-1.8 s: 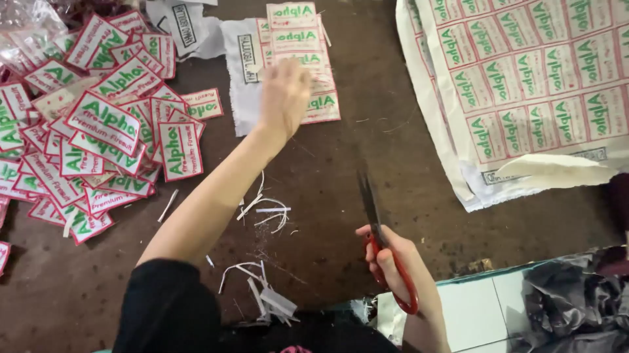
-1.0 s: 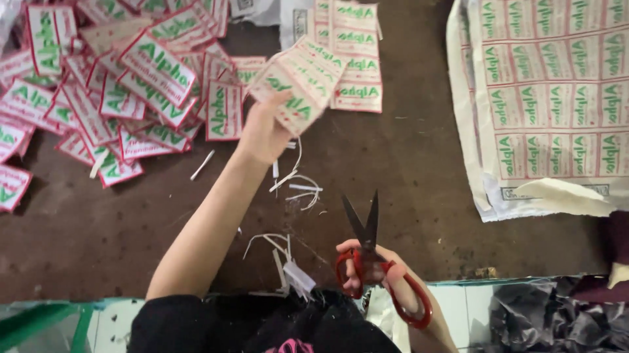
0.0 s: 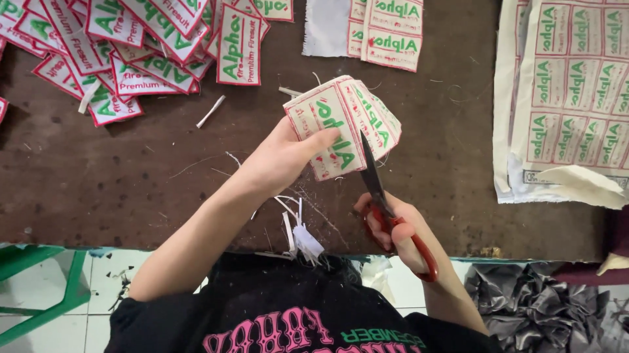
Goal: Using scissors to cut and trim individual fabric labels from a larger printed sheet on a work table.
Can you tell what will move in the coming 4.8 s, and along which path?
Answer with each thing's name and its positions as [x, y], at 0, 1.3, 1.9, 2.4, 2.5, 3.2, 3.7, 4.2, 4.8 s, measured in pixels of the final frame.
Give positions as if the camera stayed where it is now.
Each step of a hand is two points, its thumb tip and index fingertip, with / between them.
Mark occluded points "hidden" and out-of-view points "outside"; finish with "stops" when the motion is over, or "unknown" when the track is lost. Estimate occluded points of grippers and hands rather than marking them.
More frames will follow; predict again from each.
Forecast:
red-handled scissors: [383, 206] [380, 207] [376, 209] [374, 206] [377, 209] [368, 206] [367, 205] [363, 204] [359, 203]
strip of Alpha fabric labels: [342, 126] [348, 132] [344, 137] [343, 138] [347, 144] [349, 150] [362, 154] [370, 157] [375, 142]
left hand: [344, 131]/[346, 114] [347, 137]/[351, 124] [348, 144]/[346, 128] [350, 143]/[354, 128] [351, 151]/[355, 138] [352, 157]/[349, 140] [350, 149]/[352, 141] [349, 156]/[345, 147] [343, 156]/[336, 161]
right hand: [415, 240]/[357, 218] [384, 232]/[364, 206] [405, 241]/[349, 211] [397, 241]/[350, 224] [401, 242]/[353, 223] [387, 236]/[353, 231] [388, 243]/[346, 230] [378, 236]/[346, 231] [380, 239]/[341, 236]

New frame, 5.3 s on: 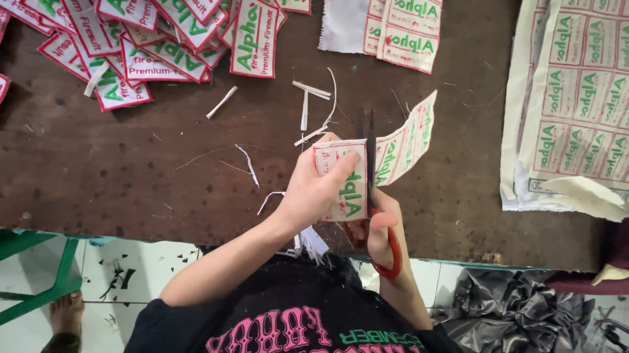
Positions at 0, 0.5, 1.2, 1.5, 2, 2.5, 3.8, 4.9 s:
red-handled scissors: [374, 201] [376, 201] [405, 216] [407, 217] [406, 216] [401, 213] [387, 205] [412, 172]
strip of Alpha fabric labels: [398, 152] [410, 150] [390, 167] stops
single red-bordered Alpha label: hidden [335, 175] [339, 185] [340, 185] [336, 188] [328, 190] [330, 199] [374, 177]
left hand: [353, 156]/[348, 166] [357, 160]/[362, 152] [362, 198]/[372, 194] [363, 195]/[376, 200] [354, 186]/[359, 201] [341, 188]/[361, 184] [341, 181]/[344, 192] [351, 208]/[369, 201]
right hand: [394, 232]/[351, 230] [414, 232]/[349, 231] [376, 265]/[399, 184] [383, 267]/[397, 191] [383, 265]/[394, 191] [374, 261]/[394, 194] [366, 257]/[378, 185] [388, 187]/[366, 171]

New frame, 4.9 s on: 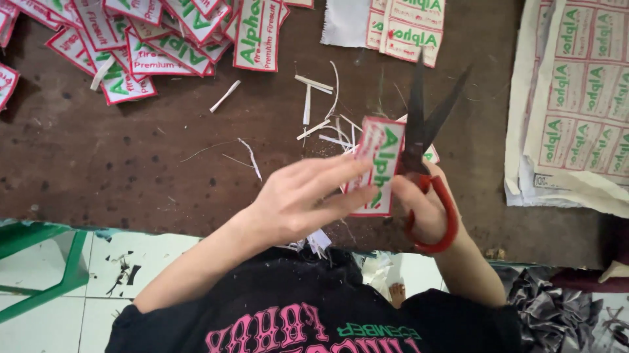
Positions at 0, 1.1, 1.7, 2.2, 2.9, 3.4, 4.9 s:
red-handled scissors: [416, 162] [389, 192] [386, 174] [442, 222] [421, 249] [393, 224] [392, 204]
strip of Alpha fabric labels: [429, 153] [429, 153] [429, 153] [429, 153] [402, 134] [372, 135] [399, 130]
single red-bordered Alpha label: [377, 167] [341, 171] [343, 168] hidden hidden hidden [230, 24]
left hand: [354, 197]/[372, 190] [358, 151]/[355, 143] [358, 144]/[355, 140] [331, 62]/[312, 50] [366, 122]/[353, 119] [378, 135]/[370, 121] [375, 146]/[385, 132]
right hand: [392, 177]/[370, 161] [363, 231]/[383, 155] [370, 213]/[370, 166] [488, 246]/[401, 213] [470, 271]/[396, 259] [403, 255]/[366, 226] [408, 252]/[360, 212]

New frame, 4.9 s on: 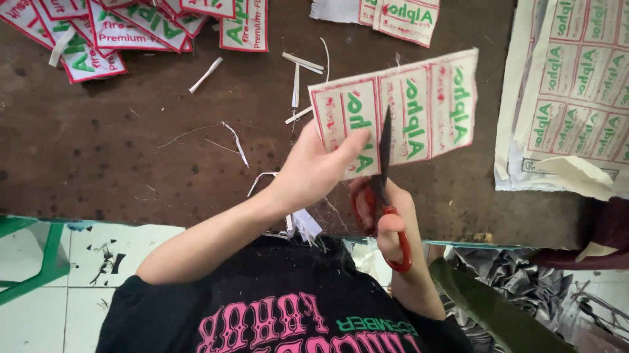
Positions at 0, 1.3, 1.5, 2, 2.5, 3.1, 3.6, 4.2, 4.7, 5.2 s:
red-handled scissors: [383, 191] [382, 185] [380, 185] [379, 183] [382, 187] [383, 186] [404, 199] [413, 195] [411, 195] [403, 193]
strip of Alpha fabric labels: [393, 114] [399, 116] [402, 122] [406, 121] [414, 111] [424, 125] [365, 156] stops
single red-bordered Alpha label: hidden hidden hidden hidden hidden [353, 168] [332, 144] [324, 163] [323, 162] [323, 169]
left hand: [367, 131]/[378, 116] [367, 135]/[366, 125] [364, 129]/[357, 131] [361, 128]/[350, 133] [367, 135]/[341, 145] [367, 151]/[353, 159] [345, 138]/[348, 140] [352, 151]/[346, 162] [345, 150]/[346, 156] [350, 158]/[348, 167]
right hand: [400, 240]/[350, 199] [392, 225]/[360, 212] [388, 228]/[356, 211] [380, 223]/[351, 204] [399, 212]/[344, 176] [403, 220]/[360, 213] [433, 236]/[369, 200] [419, 229]/[383, 194] [411, 227]/[395, 208] [397, 234]/[384, 193]

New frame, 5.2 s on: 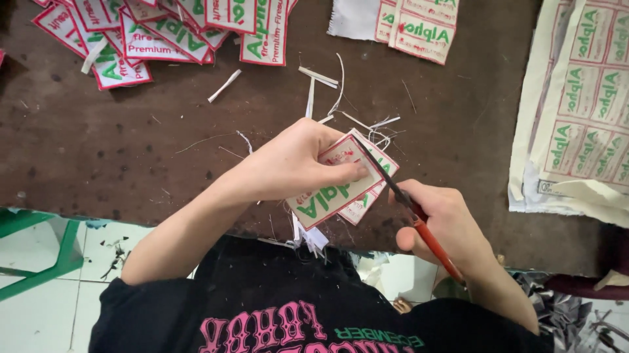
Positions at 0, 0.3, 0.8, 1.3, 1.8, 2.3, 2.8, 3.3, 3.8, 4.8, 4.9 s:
red-handled scissors: [411, 210] [404, 204] [399, 201] [393, 175] [412, 166] [402, 191] [401, 196] [398, 193] [398, 189] [386, 185] [384, 184]
single red-bordered Alpha label: [332, 182] [341, 194] [344, 202] [347, 201] [328, 152] [313, 139] [316, 141] [319, 144] [335, 144] [342, 159] [341, 159]
left hand: [359, 173]/[356, 181] [357, 169]/[358, 185] [359, 180]/[347, 198] [359, 198]/[355, 179] [358, 179]/[359, 150] [352, 165]/[355, 149] [355, 168]/[362, 156] [363, 171]/[367, 158] [354, 150]/[356, 135] [348, 147]/[350, 140] [345, 147]/[347, 140]
right hand: [404, 251]/[393, 208] [376, 259]/[393, 184] [367, 257]/[387, 177] [364, 178]/[359, 149] [373, 165]/[379, 140] [364, 228]/[405, 158] [367, 233]/[397, 176] [361, 231]/[389, 174] [362, 228]/[393, 169] [352, 225]/[378, 158] [351, 221]/[377, 158]

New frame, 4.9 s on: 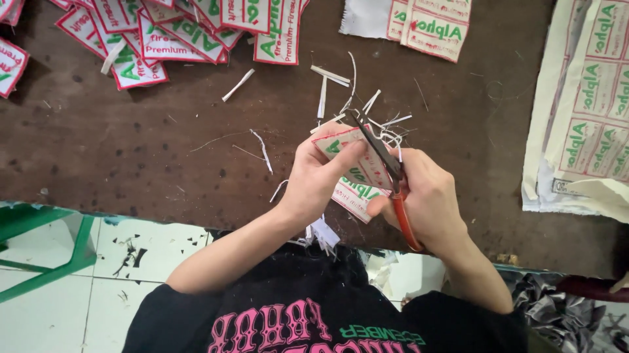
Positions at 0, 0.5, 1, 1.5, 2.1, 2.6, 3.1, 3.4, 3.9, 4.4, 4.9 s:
red-handled scissors: [398, 181] [392, 176] [392, 176] [427, 165] [421, 168] [445, 201] [449, 225] [428, 251] [403, 223] stops
strip of Alpha fabric labels: [356, 194] [356, 194] [356, 194] [356, 194] [356, 194] [356, 194] [387, 174] [424, 121] [401, 132] [378, 126] [376, 123]
left hand: [359, 144]/[361, 138] [361, 146]/[361, 142] [364, 152]/[364, 148] [389, 178]/[391, 173] [353, 176]/[359, 164] [283, 8]/outside [357, 203]/[341, 172] [377, 162]/[366, 127] [291, 112]/[337, 114] [376, 159]/[376, 138] [375, 155]/[377, 132]
right hand: [365, 218]/[390, 156] [359, 216]/[386, 150] [364, 220]/[384, 161] [397, 180]/[384, 150] [383, 178]/[383, 159] [421, 205]/[404, 189] [428, 236]/[416, 211] [459, 276]/[397, 251] [405, 245]/[382, 235] [413, 254]/[372, 224] [422, 257]/[370, 221]

